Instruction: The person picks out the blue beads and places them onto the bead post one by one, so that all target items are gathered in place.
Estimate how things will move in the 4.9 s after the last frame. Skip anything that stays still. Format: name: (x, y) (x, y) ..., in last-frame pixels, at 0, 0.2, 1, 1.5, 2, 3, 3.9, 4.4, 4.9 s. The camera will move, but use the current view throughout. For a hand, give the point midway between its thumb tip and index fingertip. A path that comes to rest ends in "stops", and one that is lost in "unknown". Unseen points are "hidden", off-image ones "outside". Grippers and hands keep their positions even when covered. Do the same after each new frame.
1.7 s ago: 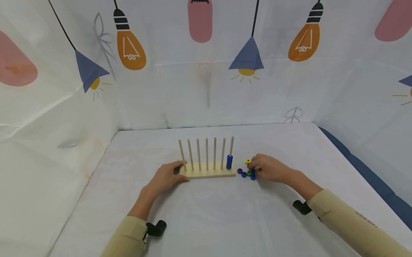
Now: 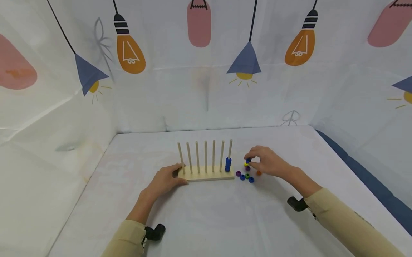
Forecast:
blue bead: (248, 161) (247, 158) (242, 150) (239, 145) (237, 140) (232, 138) (230, 146) (229, 151) (229, 153)
right hand: (248, 164) (247, 161) (242, 153) (239, 147) (237, 141) (232, 139) (230, 148) (230, 153) (230, 157)

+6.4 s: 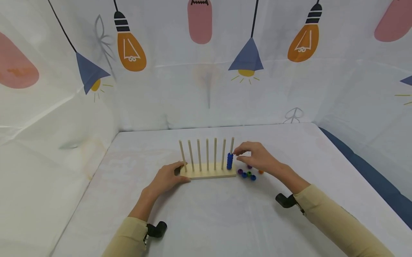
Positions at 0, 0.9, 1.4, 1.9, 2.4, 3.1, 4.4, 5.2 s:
blue bead: (253, 178) (253, 178) (253, 178) (253, 178) (251, 173) (249, 167) (242, 151) (236, 143)
right hand: (237, 158) (254, 177) (254, 182) (253, 183) (252, 178) (249, 170) (242, 154) (237, 145)

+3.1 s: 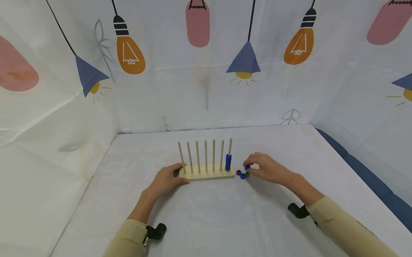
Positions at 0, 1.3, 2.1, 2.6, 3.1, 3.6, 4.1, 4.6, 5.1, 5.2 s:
blue bead: (247, 167) (240, 151) (234, 144) (235, 137) (231, 137) (230, 141) (229, 145) (229, 150) stops
right hand: (247, 171) (240, 155) (235, 146) (235, 139) (232, 138) (230, 142) (230, 147) (229, 152) stops

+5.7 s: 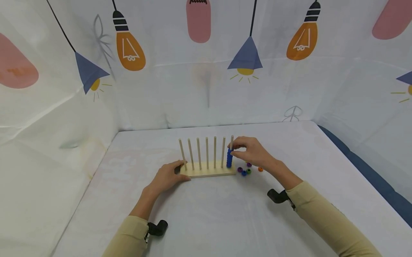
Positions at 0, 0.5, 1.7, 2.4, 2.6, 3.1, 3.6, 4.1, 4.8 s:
blue bead: (244, 173) (244, 173) (244, 173) (243, 173) (243, 172) (243, 172) (243, 169) (241, 163) (240, 153)
right hand: (231, 153) (232, 155) (243, 173) (245, 176) (244, 177) (243, 175) (242, 174) (241, 166) (240, 157)

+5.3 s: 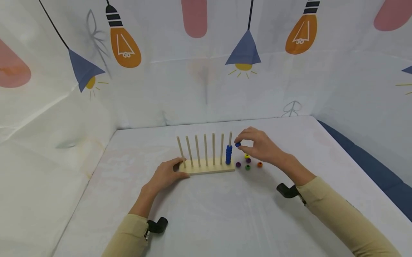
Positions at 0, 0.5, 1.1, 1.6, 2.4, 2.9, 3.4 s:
blue bead: (238, 144) (235, 137) (234, 131) (232, 131) (230, 133) (229, 139) (229, 142)
right hand: (238, 148) (235, 140) (234, 133) (232, 132) (230, 135) (229, 141) (229, 145)

